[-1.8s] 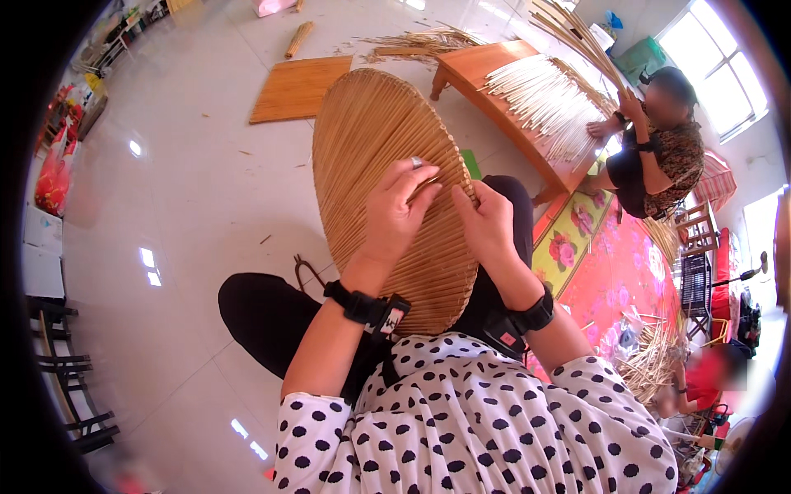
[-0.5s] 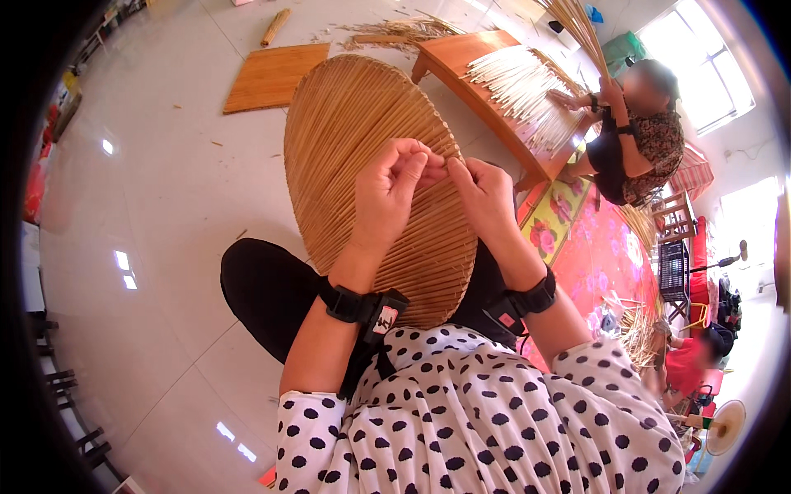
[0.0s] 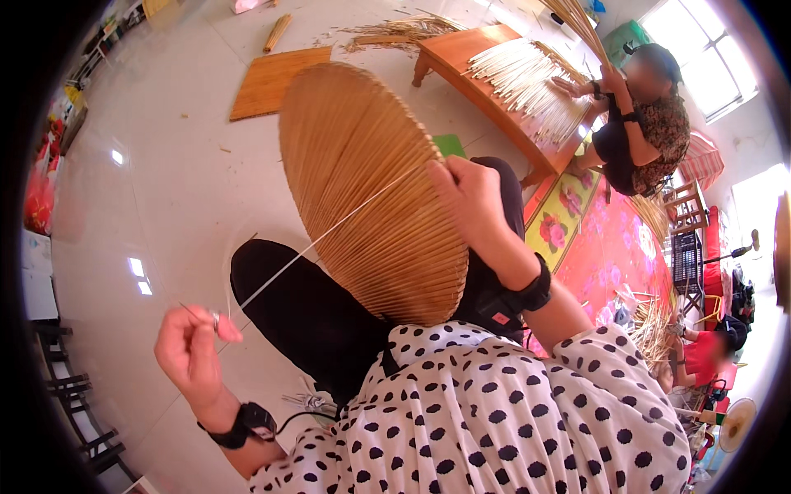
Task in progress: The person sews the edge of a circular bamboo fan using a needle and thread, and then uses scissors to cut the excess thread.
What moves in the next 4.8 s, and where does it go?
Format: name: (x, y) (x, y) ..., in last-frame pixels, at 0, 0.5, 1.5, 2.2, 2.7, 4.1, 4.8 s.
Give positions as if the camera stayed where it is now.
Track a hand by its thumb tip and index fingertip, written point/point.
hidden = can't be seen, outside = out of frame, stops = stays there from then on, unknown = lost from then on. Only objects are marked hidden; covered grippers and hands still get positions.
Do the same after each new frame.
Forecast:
round woven bamboo fan: (373, 195) (360, 193) (280, 248) (264, 210) (340, 178) hidden (354, 167)
sewing needle with white thread: (198, 316) (175, 323) hidden (178, 362) (359, 182) (391, 161) (388, 160)
left hand: (199, 319)/(206, 320) (192, 331)/(201, 321) (146, 415)/(146, 408) (163, 360)/(169, 358) (348, 207)/(344, 200) (373, 187)/(375, 175) (369, 184)/(372, 174)
right hand: (432, 163)/(447, 183) (420, 171)/(441, 192) (314, 343)/(292, 287) (344, 260)/(322, 215) (410, 171)/(403, 146) unknown

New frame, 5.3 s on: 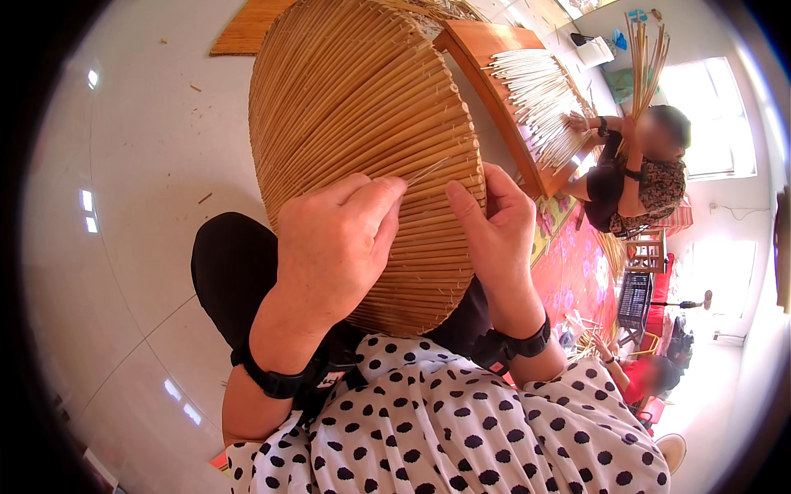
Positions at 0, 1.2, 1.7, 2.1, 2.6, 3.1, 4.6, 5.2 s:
round woven bamboo fan: (366, 158) (238, 218) (238, 322) (244, 319) (242, 318) (242, 318) (273, 198) (272, 199)
sewing needle with white thread: (425, 170) (270, 304) hidden hidden hidden hidden (362, 254) (352, 265)
left hand: (387, 196)/(401, 184) (241, 322)/(249, 315) (252, 433)/(249, 434) (266, 453)/(256, 442) (265, 443)/(253, 441) (258, 435)/(253, 434) (339, 269)/(341, 265) (327, 281)/(330, 285)
right hand: (448, 184)/(453, 165) (329, 317)/(320, 255) (358, 428)/(301, 370) (372, 438)/(315, 387) (364, 437)/(312, 393) (363, 437)/(309, 394) (377, 255)/(390, 239) (372, 259)/(387, 249)

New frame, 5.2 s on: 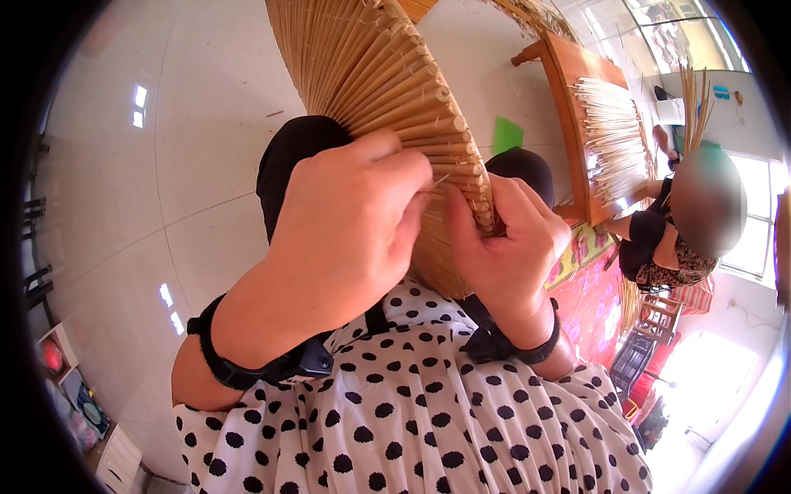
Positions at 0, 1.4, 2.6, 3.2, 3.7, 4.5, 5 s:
round woven bamboo fan: (383, 105) hidden (402, 110) (402, 107) (421, 122) (440, 126) (440, 127)
sewing needle with white thread: (439, 182) (462, 166) (454, 173) (450, 173) (421, 200) (376, 260) (437, 182)
left hand: (409, 189)/(413, 191) (415, 182)/(430, 164) (404, 194)/(418, 180) (399, 188)/(405, 179) (391, 212)/(397, 205) (367, 276)/(365, 270) (403, 193)/(416, 182)

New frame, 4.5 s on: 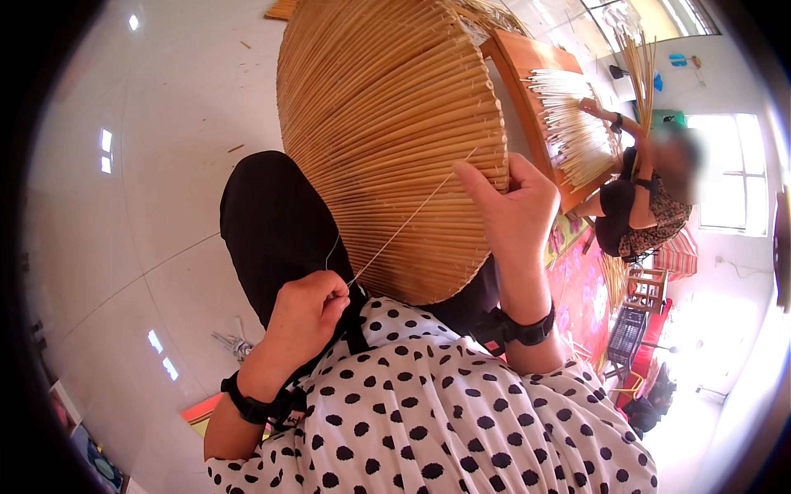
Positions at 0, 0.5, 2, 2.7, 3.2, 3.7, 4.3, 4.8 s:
round woven bamboo fan: (393, 142) (392, 144) (377, 129) (376, 129) (375, 128) (361, 124) stops
sewing needle with white thread: (350, 284) (394, 200) (437, 175) (437, 177) (435, 177) (423, 180) stops
left hand: (343, 300)/(340, 296) (363, 216)/(373, 203) (388, 196)/(412, 175) (388, 194)/(411, 177) (381, 197)/(406, 178) (365, 206)/(388, 188) (366, 199)/(389, 181) (366, 202)/(387, 181)
right hand: (464, 169)/(482, 176) (459, 170)/(488, 189) (447, 181)/(475, 188) unknown

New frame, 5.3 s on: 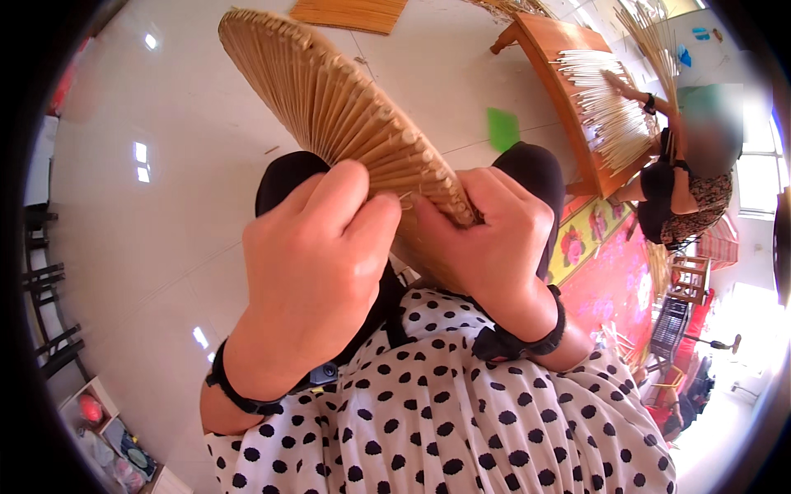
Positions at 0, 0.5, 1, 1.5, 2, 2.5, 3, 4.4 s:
round woven bamboo fan: (356, 126) (290, 225) (284, 246) (288, 245) (289, 245) (292, 244) stops
left hand: (366, 227)/(369, 224) (295, 322)/(294, 317) (285, 365)/(275, 353) (293, 358)/(275, 339) (290, 371)/(281, 345) (285, 379)/(284, 357) (296, 354)/(284, 342) (287, 363)/(280, 360)
right hand: (424, 197)/(450, 196) (378, 341)/(362, 283) (376, 370)/(339, 316) (375, 373)/(341, 325) (377, 372)/(342, 322) (381, 368)/(344, 323) stops

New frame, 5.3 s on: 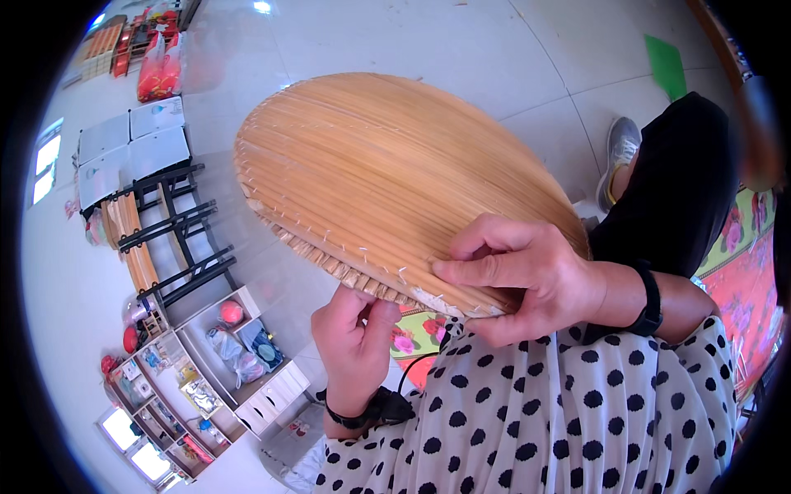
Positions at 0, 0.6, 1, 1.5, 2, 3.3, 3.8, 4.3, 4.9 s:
round woven bamboo fan: (402, 195) (413, 191) (416, 189) (391, 167) (471, 92) (607, 95) (619, 112) stops
sewing needle with white thread: hidden hidden (434, 234) hidden hidden (681, 112) (686, 116) (691, 121) hidden
left hand: (384, 295)/(383, 285) (385, 287)/(377, 298) (395, 275)/(382, 291) (277, 229)/(235, 197) (389, 100)/(372, 79) (673, 109)/(673, 121) (600, 78)/(614, 84) (671, 107)/(667, 118) (685, 121)/(675, 138)
right hand: (476, 325)/(442, 270) (469, 313)/(447, 257) (472, 311)/(449, 261) (504, 258)/(490, 204) (652, 112)/(648, 112) (696, 112)/(692, 118) (712, 119)/(708, 134) (701, 121)/(699, 127) (706, 127)/(704, 136)

